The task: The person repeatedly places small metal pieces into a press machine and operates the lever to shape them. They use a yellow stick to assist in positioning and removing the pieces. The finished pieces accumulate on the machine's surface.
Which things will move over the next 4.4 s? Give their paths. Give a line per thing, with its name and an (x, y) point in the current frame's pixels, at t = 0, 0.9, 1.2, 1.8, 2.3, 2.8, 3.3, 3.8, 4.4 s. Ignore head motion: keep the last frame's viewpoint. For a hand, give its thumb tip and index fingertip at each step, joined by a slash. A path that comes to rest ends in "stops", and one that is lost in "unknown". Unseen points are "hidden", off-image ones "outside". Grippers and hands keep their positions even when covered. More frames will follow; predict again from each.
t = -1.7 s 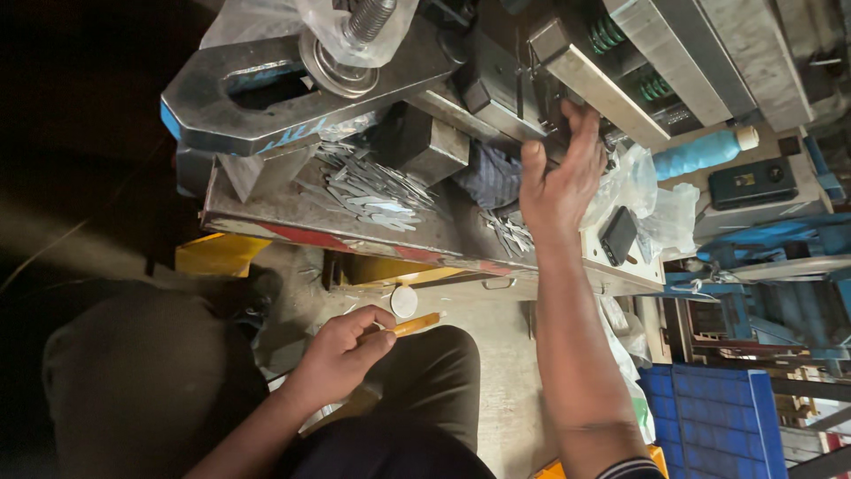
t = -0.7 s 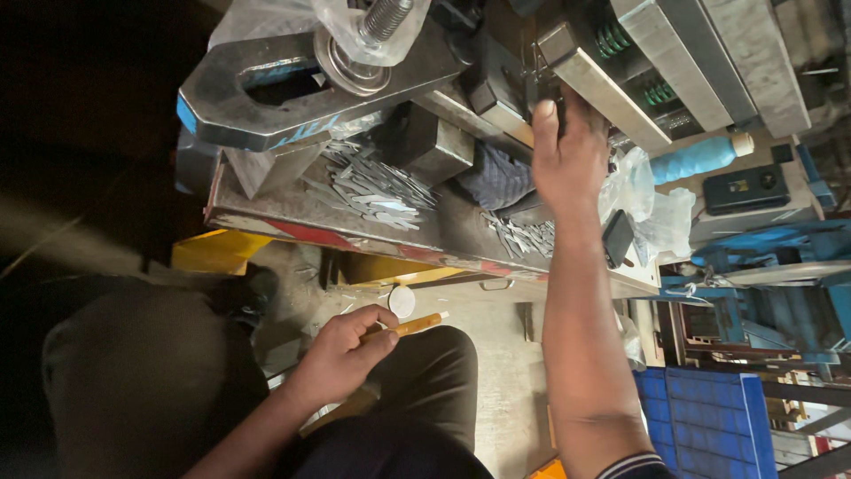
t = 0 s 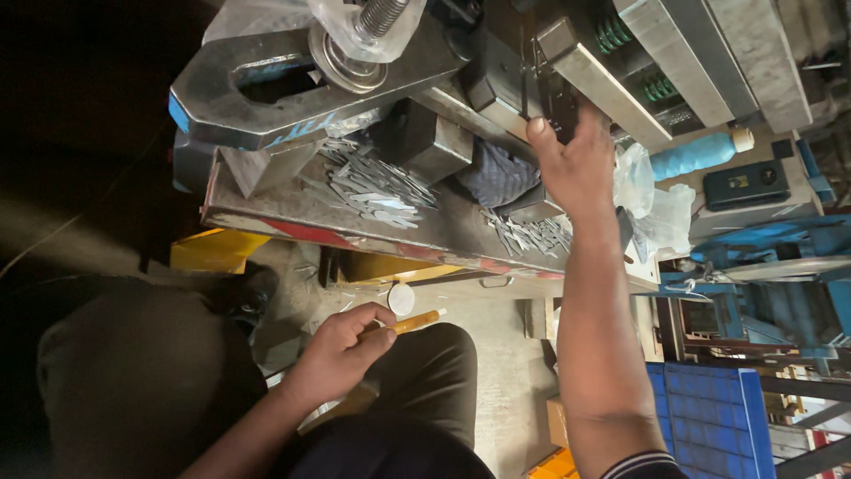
right hand: (534, 122)/(574, 84) (509, 140)/(578, 97) (547, 117)/(578, 89) (557, 106)/(579, 80) (549, 131)/(582, 93) (553, 140)/(588, 107) (556, 110)/(577, 77) (554, 135)/(587, 98) (529, 142)/(581, 91)

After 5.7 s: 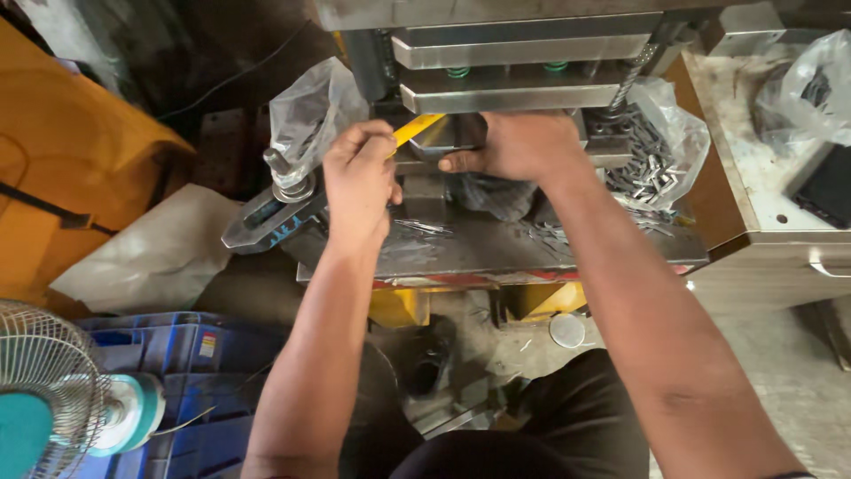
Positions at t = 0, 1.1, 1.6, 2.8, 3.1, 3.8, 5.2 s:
yellow stick: (415, 128) (429, 134) (441, 136) (463, 318) (475, 329) stops
left hand: (387, 139)/(394, 134) (401, 152)/(404, 145) (415, 160)/(416, 156) (439, 327)/(443, 322) (464, 329)/(468, 326) (466, 332)/(467, 327) (468, 336)/(470, 333)
right hand: (442, 176)/(458, 98) (442, 176)/(470, 96) (439, 175)/(469, 95) (460, 167)/(452, 123) (401, 161)/(399, 154) (453, 170)/(454, 136) (464, 152)/(467, 117)

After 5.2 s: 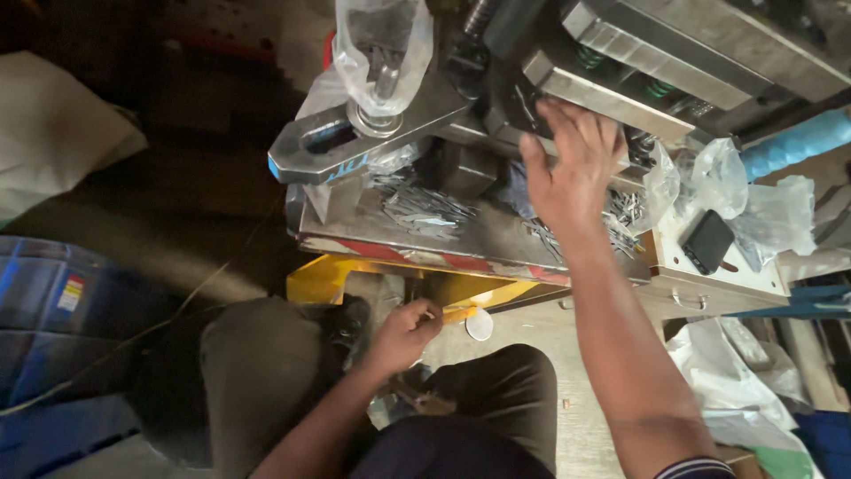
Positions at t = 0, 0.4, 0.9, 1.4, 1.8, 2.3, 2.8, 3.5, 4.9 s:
right hand: (523, 140)/(540, 107) (510, 134)/(547, 71) (508, 143)/(549, 75) unknown

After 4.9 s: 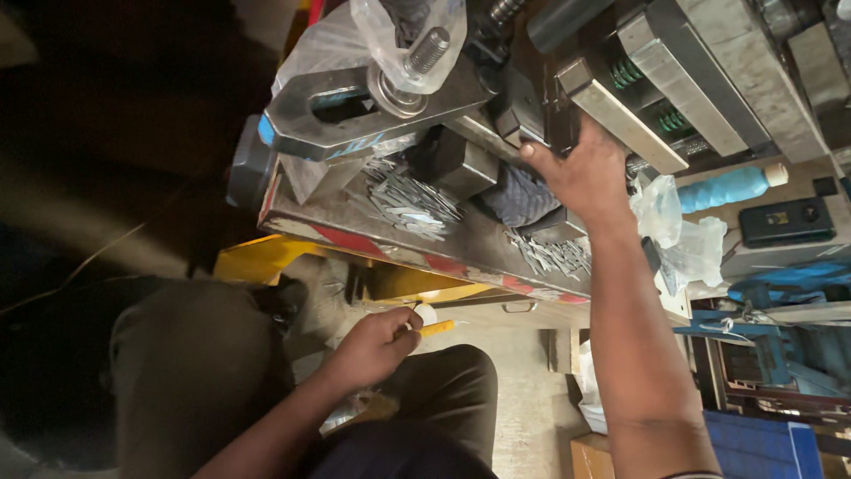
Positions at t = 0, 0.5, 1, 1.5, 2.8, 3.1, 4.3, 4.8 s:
yellow stick: (433, 329) (433, 329) (413, 325) (408, 331) hidden hidden (485, 93) (473, 127)
left hand: (416, 336)/(415, 333) (416, 338)/(416, 334) (404, 330)/(405, 319) (402, 335)/(399, 325) unknown
right hand: (522, 149)/(577, 97) (510, 151)/(574, 91) (474, 258)/(496, 237) (462, 277)/(480, 257) unknown

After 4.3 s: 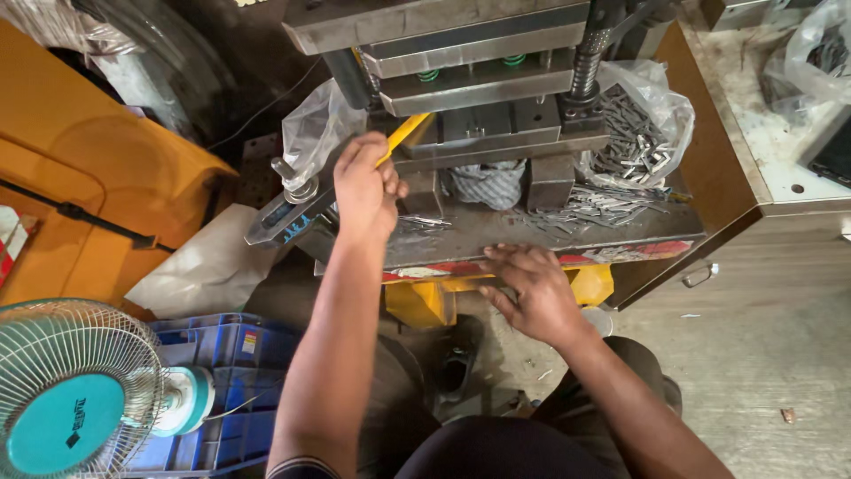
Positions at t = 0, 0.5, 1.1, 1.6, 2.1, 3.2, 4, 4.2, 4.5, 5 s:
yellow stick: (403, 134) (396, 165) (414, 134) (413, 133) (412, 137) (486, 332) (497, 328) (493, 328) (486, 326) (495, 330)
left hand: (381, 146)/(382, 141) (373, 189)/(374, 181) (384, 148)/(384, 144) (381, 155)/(380, 149) (384, 157)/(381, 153) (471, 323)/(477, 320) (481, 330)/(487, 327) (478, 327)/(484, 326) (472, 326)/(476, 326) (480, 331)/(485, 330)
right hand: (486, 291)/(486, 267) (485, 292)/(485, 266) (483, 292)/(484, 268) (482, 292)/(483, 266) (483, 292)/(485, 264) (422, 159)/(442, 95) (416, 152)/(417, 145) (335, 122)/(335, 113) (352, 124)/(343, 103) (442, 156)/(457, 102)

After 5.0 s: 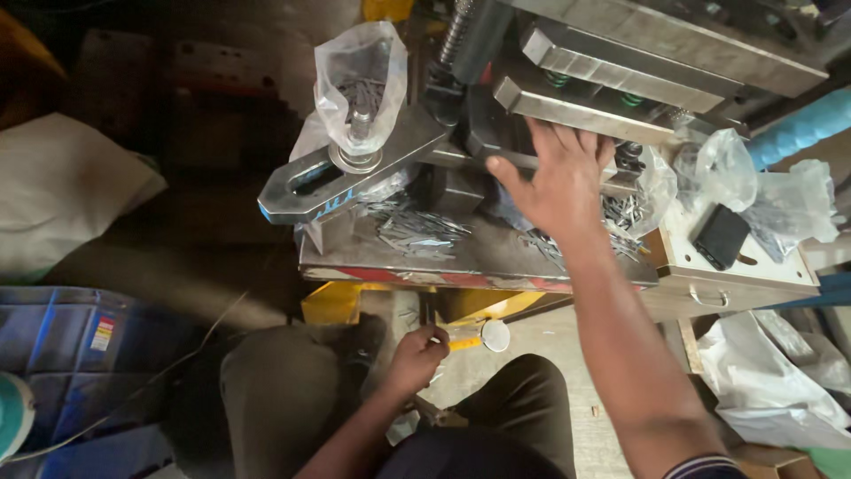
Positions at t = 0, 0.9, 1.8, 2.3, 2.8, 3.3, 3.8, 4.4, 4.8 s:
right hand: (495, 161)/(529, 112) (513, 152)/(516, 143) (495, 153)/(530, 84) (501, 166)/(532, 87) (536, 182)/(547, 172) (437, 274)/(440, 260) (453, 276)/(467, 261) (444, 287)/(458, 257) (463, 276)/(472, 276)

